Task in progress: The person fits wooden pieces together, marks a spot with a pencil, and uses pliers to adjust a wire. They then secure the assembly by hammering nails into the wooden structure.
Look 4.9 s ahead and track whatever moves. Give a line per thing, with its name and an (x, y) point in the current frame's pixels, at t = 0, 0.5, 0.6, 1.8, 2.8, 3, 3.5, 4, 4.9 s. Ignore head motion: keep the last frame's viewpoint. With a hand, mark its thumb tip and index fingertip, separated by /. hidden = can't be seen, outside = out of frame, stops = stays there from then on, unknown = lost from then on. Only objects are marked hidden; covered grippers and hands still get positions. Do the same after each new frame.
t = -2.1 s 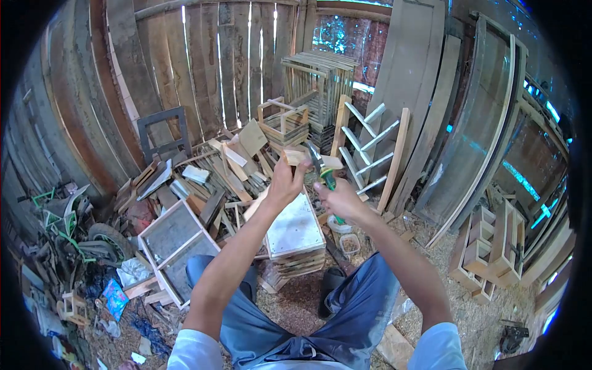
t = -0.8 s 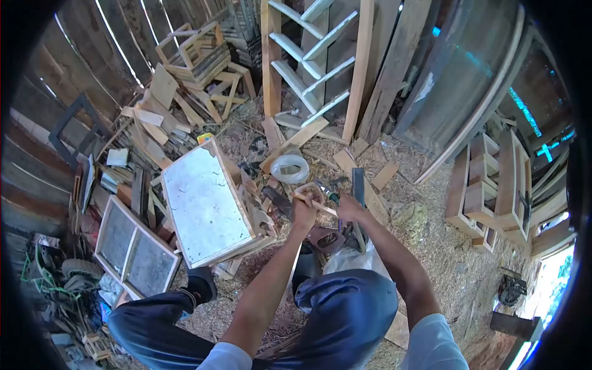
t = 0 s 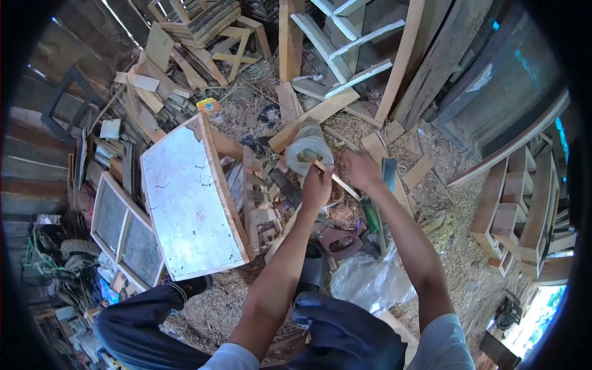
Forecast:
T-shaped wooden assembly: (335, 179) (318, 164) (318, 164) (413, 211) (227, 170) (226, 192) (205, 202) stops
wooden-handled hammer: (380, 231) (380, 231) (380, 231) (380, 231) (380, 231) (380, 231) (380, 231) (381, 219) (190, 310)
left hand: (332, 165)/(322, 162) (306, 150)/(298, 148) (306, 150)/(299, 150) (427, 320)/(407, 246) (178, 174)/(180, 167) (184, 187)/(181, 171) (342, 188)/(348, 177) (364, 183)/(363, 180) (155, 253)/(154, 246)
right hand: (344, 164)/(344, 161) (322, 146)/(316, 141) (322, 145)/(316, 142) (481, 88)/(440, 103) (241, 187)/(250, 178) (216, 198)/(221, 190) (360, 185)/(358, 183) (380, 202)/(380, 198) (224, 246)/(239, 241)

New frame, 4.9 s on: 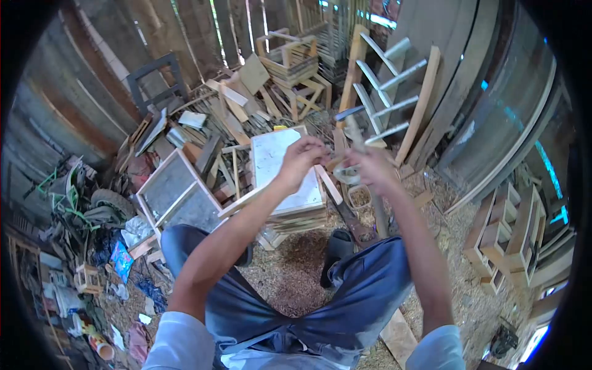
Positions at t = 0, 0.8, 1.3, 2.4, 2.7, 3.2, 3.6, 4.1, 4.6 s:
T-shaped wooden assembly: (319, 173) (319, 173) (319, 173) (319, 173) (319, 173) (304, 163) (294, 117) (257, 107) (242, 110)
wooden-handled hammer: (359, 143) (306, 186) (313, 198) (319, 163) (324, 150) (340, 164) (342, 124) (313, 95) (280, 81)
left hand: (322, 149)/(322, 146) (299, 195)/(298, 193) (298, 199)/(296, 196) (307, 170)/(308, 168) (308, 151)/(311, 152) (300, 173)/(294, 161) (291, 137)/(281, 124) (224, 98)/(230, 86) (231, 116)/(232, 97)
right hand: (350, 153)/(349, 160) (305, 197)/(312, 194) (316, 211)/(325, 208) (314, 178)/(319, 176) (312, 160)/(317, 158) (339, 176)/(343, 176) (332, 141)/(334, 133) (311, 111)/(315, 97) (287, 101)/(295, 97)

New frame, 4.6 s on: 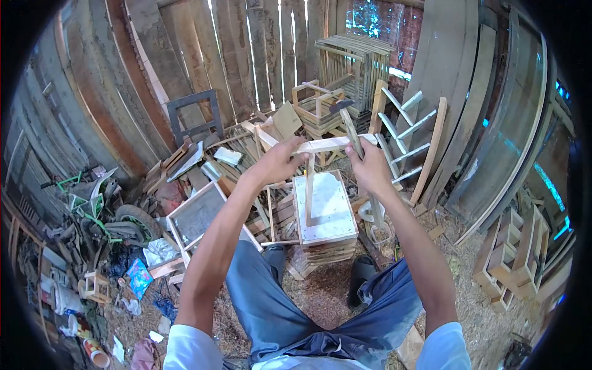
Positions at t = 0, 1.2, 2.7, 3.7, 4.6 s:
T-shaped wooden assembly: (313, 152) (313, 166) (317, 160) (325, 156) (304, 155)
wooden-handled hammer: (353, 135) (351, 146) (359, 136) (360, 131) (338, 128)
left hand: (307, 155)/(304, 141) (321, 151)/(315, 153) (333, 168)/(333, 161) (338, 163)/(336, 157) (292, 142)/(296, 143)
right hand: (350, 149)/(353, 146) (341, 146)/(338, 150) (352, 141)/(359, 142) (357, 139)/(363, 138) (334, 135)/(338, 133)

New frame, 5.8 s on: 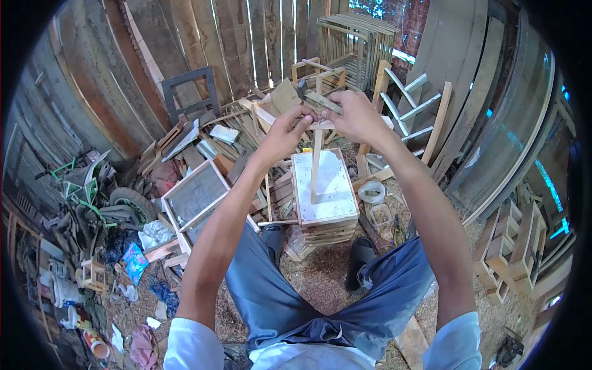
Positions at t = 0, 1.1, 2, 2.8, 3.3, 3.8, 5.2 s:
wooden-handled hammer: (323, 102) (326, 102) (348, 88) (346, 102) (344, 89) (344, 84) (341, 103)
small metal nail: (314, 117) (317, 116) (327, 116) (327, 116) (323, 118) (315, 120) (313, 118)
left hand: (312, 118)/(314, 118) (316, 117)/(316, 113) (328, 123)/(323, 117) (328, 125)/(324, 120) (323, 123)/(320, 120) (314, 124)/(311, 122) (314, 129)/(312, 120)
right hand: (326, 113)/(329, 106) (329, 112)/(331, 105) (344, 96)/(351, 97) (351, 106)/(365, 113) (349, 100)/(361, 108) (345, 98)/(358, 105) (354, 120)/(355, 108)

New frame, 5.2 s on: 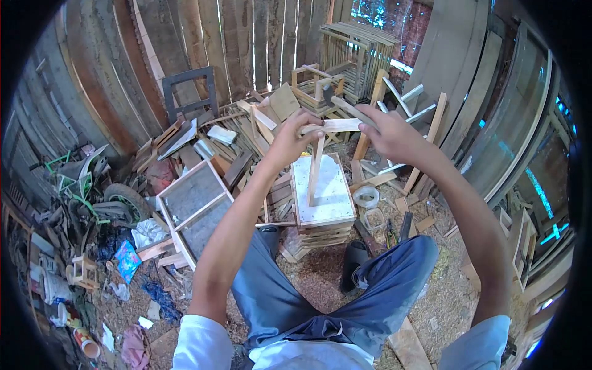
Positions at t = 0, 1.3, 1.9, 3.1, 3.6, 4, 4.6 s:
wooden-handled hammer: (351, 110) (355, 108) (357, 99) (353, 115) (352, 120) (351, 105) (352, 123)
right hand: (363, 126)/(362, 115) (371, 124)/(378, 131) (372, 123)/(378, 131) (371, 131)/(378, 134) (368, 134)/(373, 134) (367, 129)/(373, 132) (367, 138)/(375, 144)

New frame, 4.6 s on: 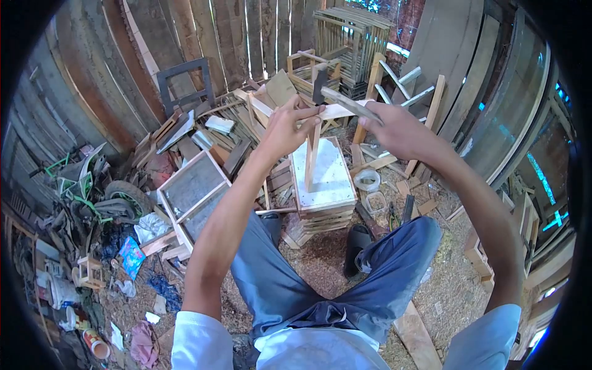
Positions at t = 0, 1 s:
wooden-handled hammer: (347, 103) (361, 111)
left hand: (317, 120)/(322, 106) (316, 109)/(304, 103)
right hand: (363, 117)/(372, 123) (344, 131)/(352, 130)

